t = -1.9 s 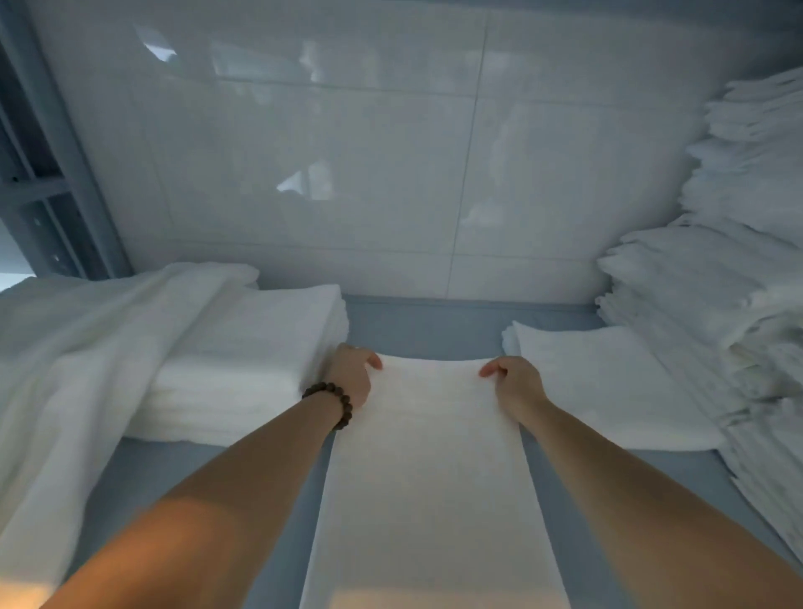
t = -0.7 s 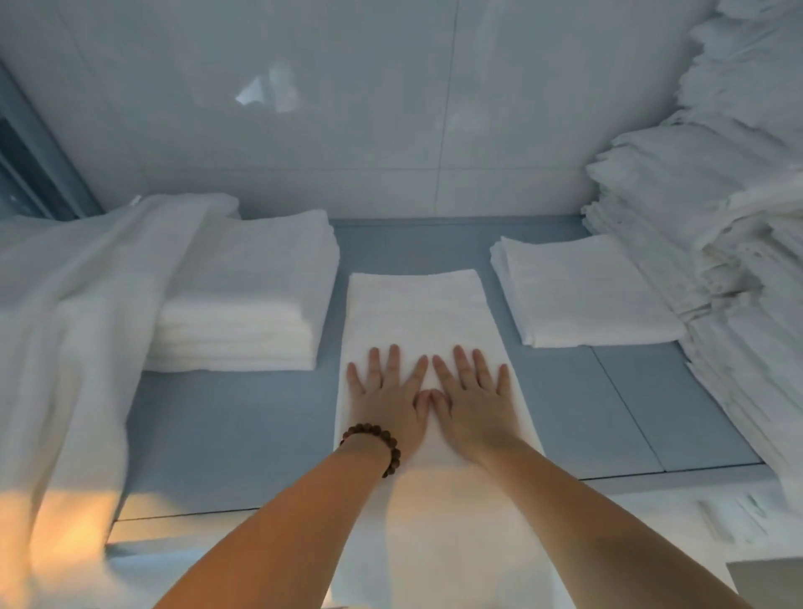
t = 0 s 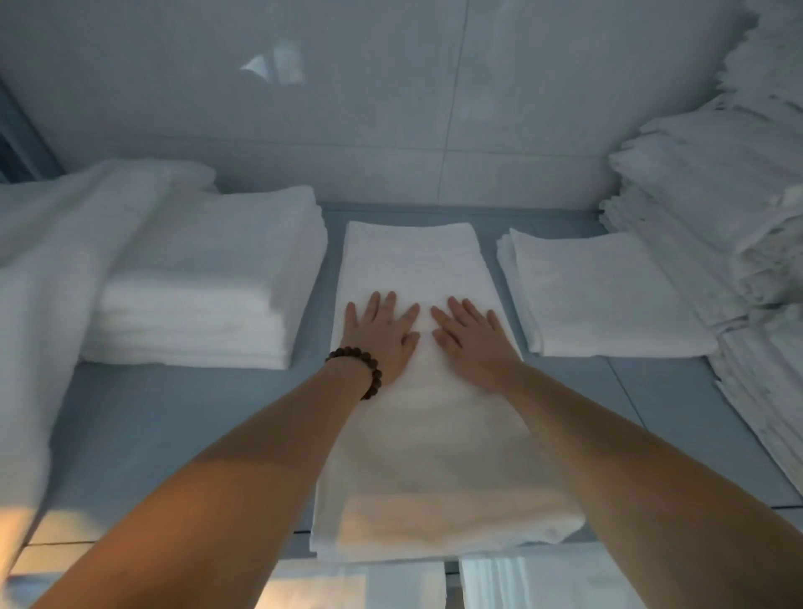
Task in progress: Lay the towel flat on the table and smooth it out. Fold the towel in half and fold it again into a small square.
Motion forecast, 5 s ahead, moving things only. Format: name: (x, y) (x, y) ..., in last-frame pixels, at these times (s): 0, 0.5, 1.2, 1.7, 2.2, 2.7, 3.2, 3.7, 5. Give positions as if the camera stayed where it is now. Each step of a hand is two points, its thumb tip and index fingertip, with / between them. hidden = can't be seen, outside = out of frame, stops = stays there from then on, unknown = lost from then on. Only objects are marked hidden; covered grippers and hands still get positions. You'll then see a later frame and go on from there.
white towel: (429, 352) (427, 356) (434, 351) (441, 359) (442, 366) (440, 365) (446, 431) outside (425, 517)
left hand: (413, 329)/(414, 301) (456, 557)/(448, 458) (406, 515)/(419, 449) (358, 535)/(412, 456) (414, 553)/(438, 471) (331, 579)/(400, 480) outside/(401, 552) outside (305, 395)/(305, 424)
right hand: (437, 331)/(434, 304) (499, 503)/(499, 440) (575, 521)/(550, 458) (570, 533)/(524, 455) (473, 542)/(458, 469) (549, 548)/(512, 476) outside/(532, 551) outside (527, 402)/(531, 424)

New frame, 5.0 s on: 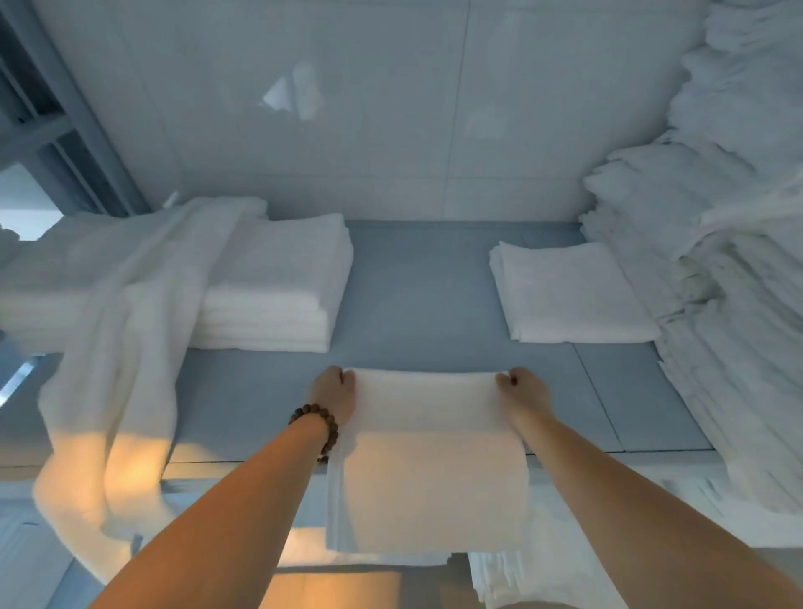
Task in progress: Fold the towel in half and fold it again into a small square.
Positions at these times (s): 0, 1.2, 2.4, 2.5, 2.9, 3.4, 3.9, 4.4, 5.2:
white towel: (429, 452) (431, 405) (432, 398) (434, 398) (434, 407) (436, 410) (430, 419) (434, 418) (441, 410)
left hand: (344, 368)/(344, 388) (368, 342)/(363, 359) (355, 392)/(352, 381) (409, 402)/(411, 374) (425, 424)/(414, 379) (415, 345)/(409, 317) (394, 401)/(385, 364) (381, 418)/(385, 390) (387, 396)/(406, 372)
right hand: (504, 374)/(506, 389) (488, 353)/(500, 372) (503, 403)/(520, 387) (460, 404)/(465, 371) (464, 414)/(484, 375) (453, 351)/(463, 324) (465, 403)/(474, 368) (488, 427)/(493, 394) (519, 408)/(504, 377)

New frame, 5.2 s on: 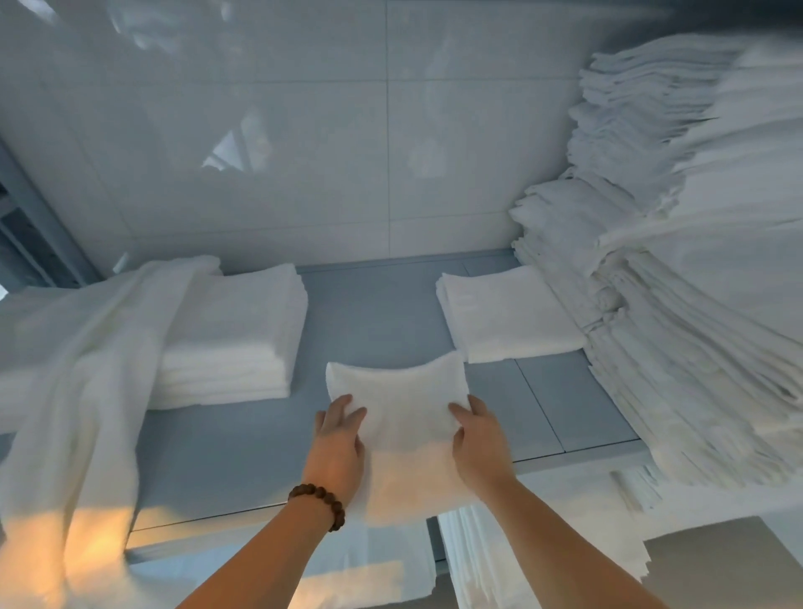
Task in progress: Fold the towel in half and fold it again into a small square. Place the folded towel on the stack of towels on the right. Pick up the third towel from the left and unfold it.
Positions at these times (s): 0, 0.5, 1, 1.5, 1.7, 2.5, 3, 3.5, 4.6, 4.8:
white towel: (406, 437) (471, 303) (485, 319) (489, 315) (492, 300) stops
white towel: (82, 414) (82, 414) (82, 414) (82, 414) (82, 414) (82, 414) (82, 414) (82, 414) (70, 447) (55, 478)
left hand: (345, 431)/(362, 406) (446, 300)/(452, 280) (474, 312)/(471, 303) (486, 313)/(462, 302) (481, 320)/(454, 305) (244, 445)/(207, 431) outside outside outside outside
right hand: (466, 426)/(451, 399) (544, 293)/(531, 266) (547, 309)/(539, 300) (541, 306)/(541, 292) (538, 319)/(537, 299) (317, 426)/(315, 385) (103, 528)/(119, 476) (97, 457)/(113, 416) (108, 329)/(84, 318) (109, 325)/(95, 304)

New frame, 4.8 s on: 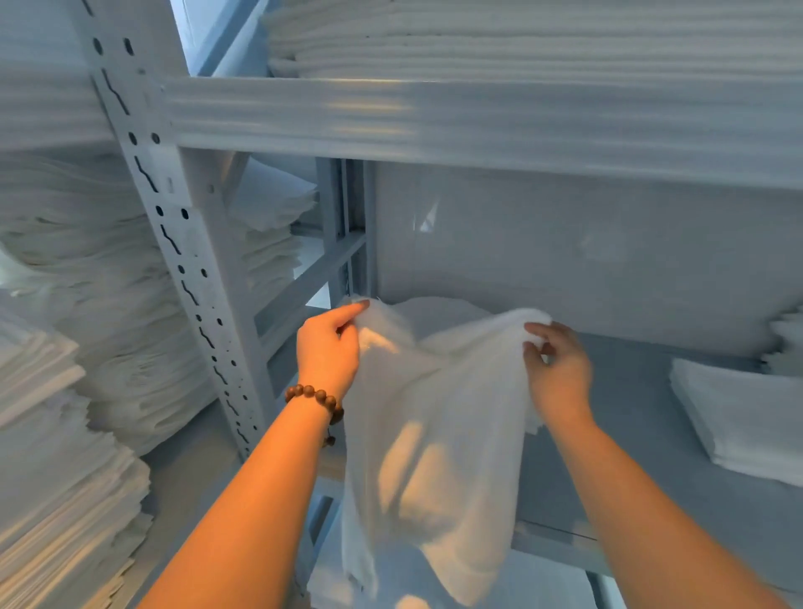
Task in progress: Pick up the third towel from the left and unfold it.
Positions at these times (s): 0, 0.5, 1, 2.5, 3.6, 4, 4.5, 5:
white towel: (437, 433) (547, 521) (708, 580) (733, 489) (710, 502) (676, 476) (692, 501) (723, 523)
left hand: (343, 332)/(367, 303) (444, 383)/(480, 349) (608, 408)/(650, 385) (693, 331)/(714, 336) (740, 382)/(742, 378) (669, 329)/(666, 333) (750, 406)/(742, 366) (710, 394)/(748, 386)
right hand: (529, 344)/(523, 329) (708, 448)/(707, 412) outside (737, 368)/(755, 376) (734, 371)/(738, 370) (757, 403)/(775, 410) (761, 388)/(759, 385) (722, 424)/(727, 417)

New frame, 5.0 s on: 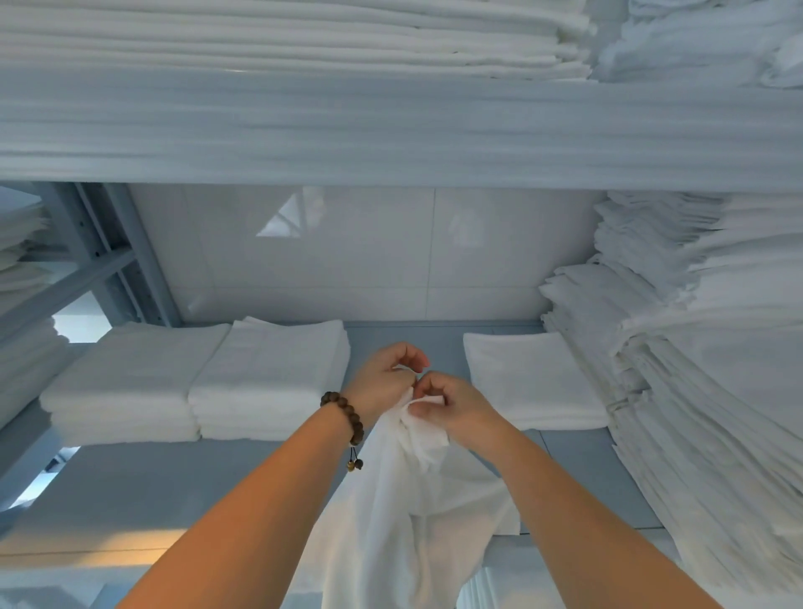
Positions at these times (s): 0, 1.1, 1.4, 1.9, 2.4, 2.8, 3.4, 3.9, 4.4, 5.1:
white towel: (408, 509) (428, 496) (433, 506) (438, 515) (446, 509) (441, 512) (446, 542) (446, 534) (405, 521) outside
left hand: (402, 381)/(426, 368) (370, 421)/(361, 427) (416, 394)/(423, 401) (424, 416)/(413, 418) (357, 421)/(347, 434) (386, 376)/(385, 390) (428, 394)/(445, 392) (445, 393)/(442, 384) (412, 320)/(408, 325) (360, 433)/(352, 452)
right hand: (411, 408)/(413, 401) (540, 378)/(544, 382) (459, 396)/(464, 394) (448, 395)/(456, 393) (504, 383)/(510, 387) (463, 372)/(467, 371) (418, 403)/(425, 378) (437, 385)/(433, 379) (433, 391)/(441, 403) (473, 606)/outside

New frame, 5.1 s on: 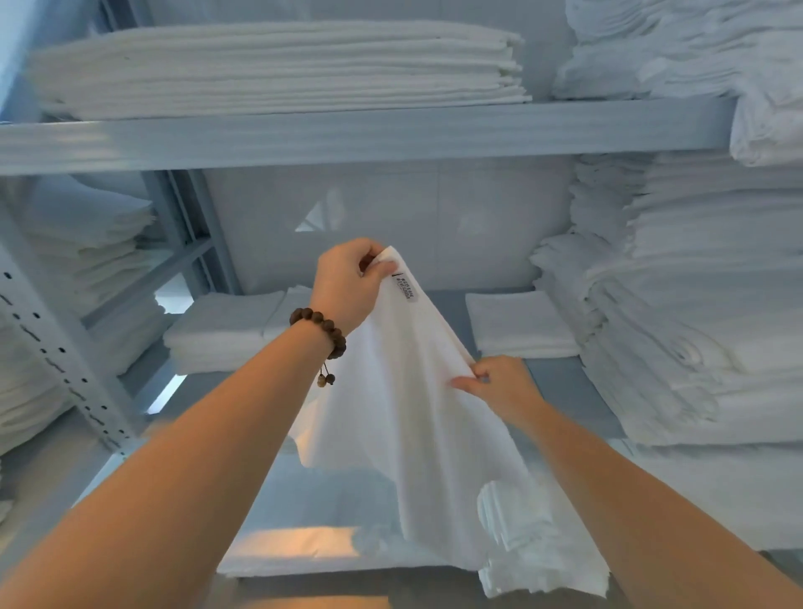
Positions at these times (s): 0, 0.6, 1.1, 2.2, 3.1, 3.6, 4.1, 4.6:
white towel: (414, 414) (350, 488) (336, 457) (377, 456) (400, 470) (407, 477) (416, 512) (396, 543)
left hand: (390, 260)/(387, 267) (277, 277)/(276, 288) (197, 329)/(203, 341) (218, 360)/(226, 367) (251, 381)/(260, 392) (309, 395)/(312, 400) (411, 406)/(405, 414) (417, 431)/(408, 424)
right hand: (451, 381)/(485, 395) (462, 444)/(489, 450) (490, 431)/(503, 440) (539, 379)/(539, 369) (573, 402)/(573, 393) (510, 405)/(511, 401) (416, 405)/(416, 400) (435, 413)/(417, 421)

